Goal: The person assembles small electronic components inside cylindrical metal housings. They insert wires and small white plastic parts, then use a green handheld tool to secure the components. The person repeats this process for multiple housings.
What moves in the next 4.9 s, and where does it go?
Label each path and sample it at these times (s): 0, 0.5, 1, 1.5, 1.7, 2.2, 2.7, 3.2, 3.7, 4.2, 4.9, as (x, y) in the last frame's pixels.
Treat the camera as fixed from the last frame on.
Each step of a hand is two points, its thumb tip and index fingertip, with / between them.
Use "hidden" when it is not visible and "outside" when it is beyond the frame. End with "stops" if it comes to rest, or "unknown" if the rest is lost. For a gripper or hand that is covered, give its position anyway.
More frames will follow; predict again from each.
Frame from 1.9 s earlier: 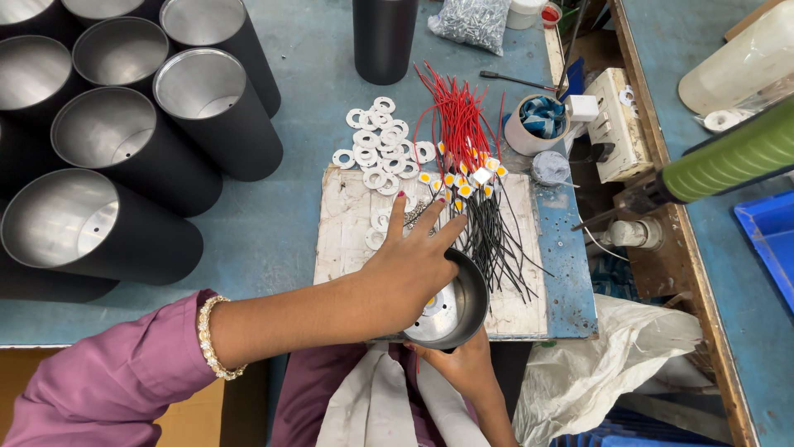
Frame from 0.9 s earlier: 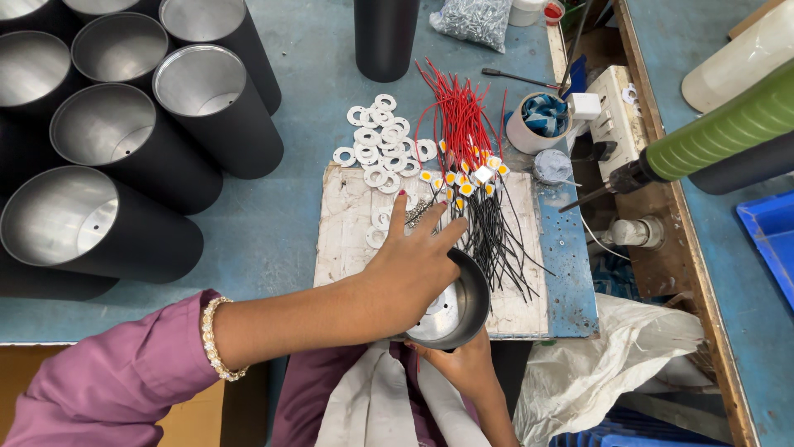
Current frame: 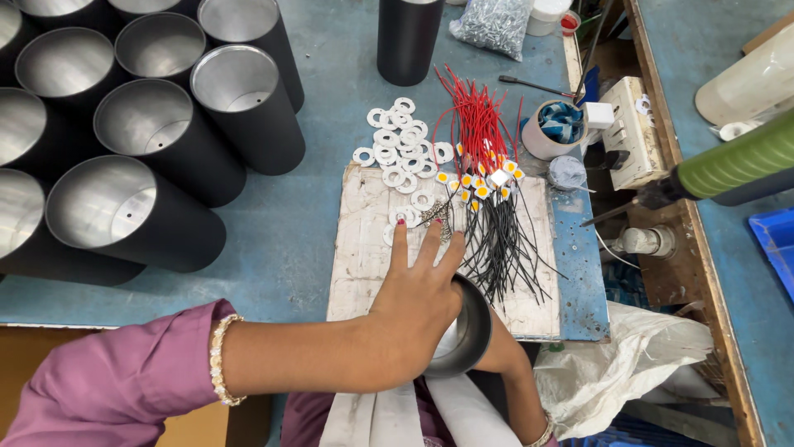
black cylindrical metal housing: (455, 329) (448, 304) (448, 309) (450, 313) (450, 314) (455, 323) (454, 322) (453, 311) (453, 312) (457, 344) (456, 331)
left hand: (421, 332)/(430, 289) (411, 300)/(426, 285) (413, 309)/(428, 283) (413, 314)/(428, 286) (413, 312)/(428, 284) (415, 315)/(433, 292) (423, 310)/(431, 294) (419, 304)/(431, 289) (421, 307)/(431, 290) (431, 337)/(436, 323) (421, 339)/(430, 316)
right hand: (435, 360)/(439, 281) (441, 352)/(450, 276) (410, 355)/(440, 287) (410, 357)/(442, 289) (411, 358)/(441, 288) (409, 362)/(444, 292) (411, 358)/(440, 283) (420, 356)/(430, 282) (420, 353)/(429, 288) (431, 368)/(442, 302) (431, 360)/(440, 306)

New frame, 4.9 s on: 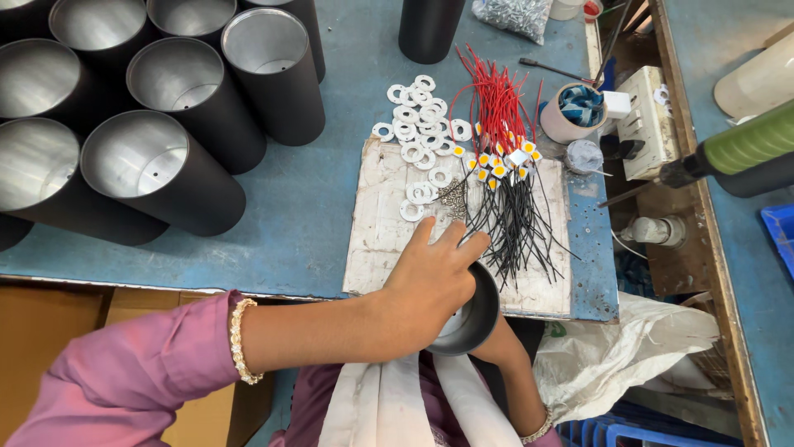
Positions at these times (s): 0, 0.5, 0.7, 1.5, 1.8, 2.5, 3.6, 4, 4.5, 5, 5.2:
black cylindrical metal housing: (464, 310) (457, 307) (454, 304) (444, 305) (445, 307) (450, 319) (438, 307) (435, 302) (445, 301) (450, 275) (455, 281)
yellow LED chip with wires: hidden hidden hidden (436, 298) (435, 298) hidden hidden (423, 297) (432, 287) (439, 278) (444, 283)
left hand: (435, 310)/(444, 289) (423, 308)/(437, 283) (418, 307)/(432, 282) (366, 248)/(351, 226) (368, 236)/(348, 205) (443, 309)/(441, 294) (418, 302)/(430, 283) (418, 320)/(403, 311) (425, 311)/(409, 309) (369, 251)/(362, 215) (352, 246)/(382, 217)
right hand: (439, 338)/(449, 286) (429, 340)/(447, 271) (426, 339)/(449, 267) (404, 338)/(430, 296) (402, 339)/(427, 294) (391, 338)/(422, 292) (389, 337)/(435, 287) (390, 330)/(428, 281) (397, 329)/(434, 279) (412, 324)/(424, 303) (415, 327)/(426, 303)

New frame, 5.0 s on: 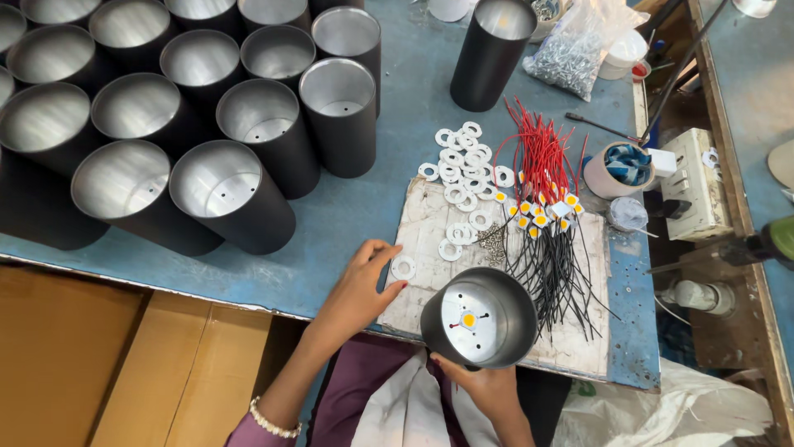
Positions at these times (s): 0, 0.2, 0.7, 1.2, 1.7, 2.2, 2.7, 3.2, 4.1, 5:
black cylindrical metal housing: (479, 317) (484, 324) (483, 327) (477, 328) (476, 331) (469, 336) (469, 332) (472, 339) (471, 334) (466, 327)
white plastic ring: (402, 267) (402, 267) (405, 271) (400, 232) hidden hidden hidden hidden hidden hidden
left hand: (403, 285)/(399, 248) (386, 277)/(419, 252) (397, 291)/(417, 259) (401, 258)/(387, 225) (464, 346)/(463, 309) (445, 331)/(457, 309) (444, 328)/(456, 306) (457, 332)/(463, 315) (446, 326)/(462, 314) (444, 318)/(457, 311)
right hand: (437, 363)/(450, 342) (440, 366)/(453, 343) (438, 369)/(450, 349) (432, 367)/(446, 347) (429, 367)/(469, 312) (422, 368)/(474, 303) (424, 367)/(476, 303) (425, 369)/(478, 307) (501, 276)/(501, 264) (486, 245)/(491, 240)

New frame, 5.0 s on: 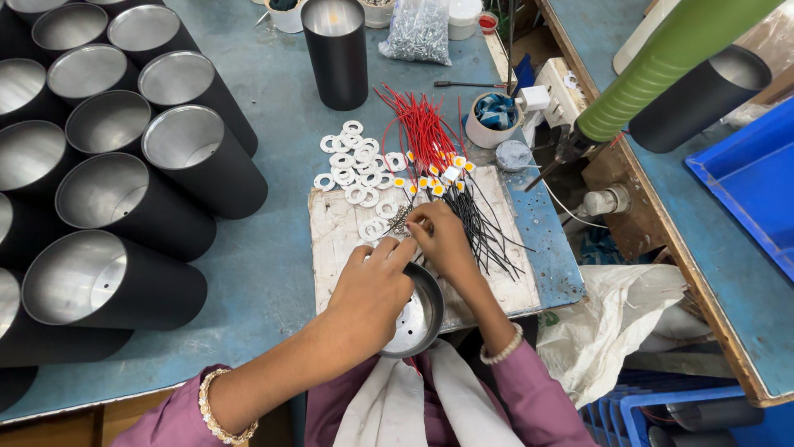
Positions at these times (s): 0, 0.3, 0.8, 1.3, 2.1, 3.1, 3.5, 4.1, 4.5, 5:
black cylindrical metal housing: (407, 313) (409, 311) (411, 308) (416, 304) (422, 299) (448, 309) (446, 311) (447, 310) (432, 302) (396, 308)
green electric screwdriver: (655, 65) (655, 65) (655, 65) (655, 65) (673, 82) (449, 314) (450, 292) (409, 290) (542, 305) (675, 154)
left hand: (383, 313)/(393, 302) (386, 314)/(394, 303) (387, 312)/(395, 301) (392, 309)/(399, 297) (398, 301)/(407, 290) (425, 318)/(426, 300) (428, 313)/(426, 302) (427, 311)/(427, 298) (407, 301)/(414, 291) (378, 317)/(391, 294)
right hand: (409, 229)/(411, 222) (514, 215)/(509, 206) (531, 204)/(531, 199) (523, 213)/(526, 208) (732, 89)/(670, 67) (704, 324)/(619, 278) (695, 314)/(583, 257) (672, 341)/(537, 256) outside/(652, 239) (689, 199)/(562, 182)

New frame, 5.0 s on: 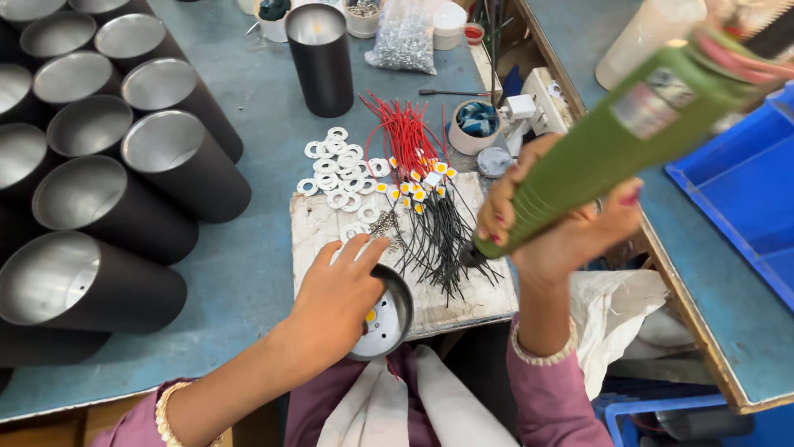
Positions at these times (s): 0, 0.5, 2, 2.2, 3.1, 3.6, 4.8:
black cylindrical metal housing: (377, 313) (363, 310) (367, 287) stops
white plastic ring: hidden (366, 315) (369, 294) stops
green electric screwdriver: (602, 151) (481, 110) (516, 90) (603, 133) (632, 284) (639, 285) (644, 298)
yellow LED chip with wires: (370, 315) (366, 314) (368, 294) stops
left hand: (357, 321)/(370, 298) (340, 293)/(367, 272) (403, 365)/(414, 347) (451, 374)/(437, 325) (451, 376)/(460, 369) (440, 362)/(454, 355) (423, 321)/(324, 281)
right hand: (651, 202)/(532, 186) (509, 141)/(448, 126) (544, 107)/(473, 117) (686, 162)/(549, 185) (754, 318)/(588, 281) (778, 317)/(610, 273) (738, 304)/(718, 330)

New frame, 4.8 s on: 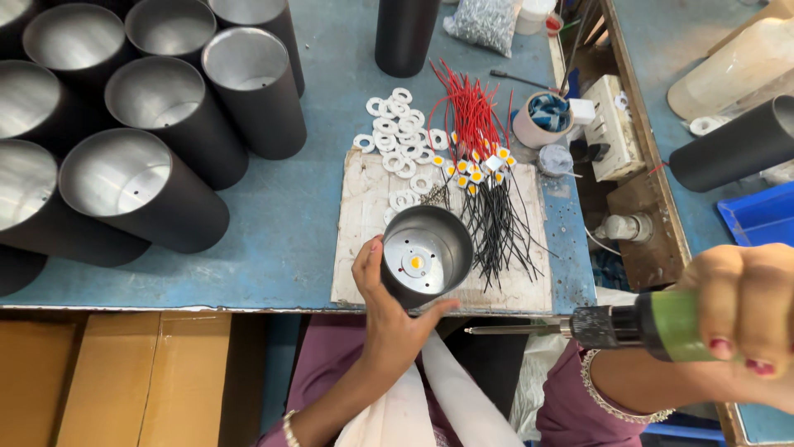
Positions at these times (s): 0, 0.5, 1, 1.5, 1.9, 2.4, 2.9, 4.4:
black cylindrical metal housing: (426, 257) (441, 269) (439, 266) (448, 275) stops
white plastic ring: (416, 263) (427, 275) hidden hidden hidden hidden hidden hidden
green electric screwdriver: (689, 325) (657, 271) (649, 209) (652, 204) (642, 199) (625, 173) (617, 170) (629, 153)
yellow LED chip with wires: (416, 263) (427, 275) hidden hidden hidden hidden hidden hidden
left hand: (458, 301)/(375, 240) (459, 329)/(420, 223) (435, 282)/(428, 264) (410, 294)/(417, 271) (415, 282)/(423, 268) (419, 278)/(428, 265) (422, 278)/(431, 265) (426, 270)/(434, 259)
right hand: outside/(782, 370) outside/(768, 253) (775, 263)/(626, 200) (769, 250)/(626, 192) (770, 242)/(612, 192) (723, 222)/(575, 168) (701, 228)/(564, 178) (494, 193)/(519, 185)

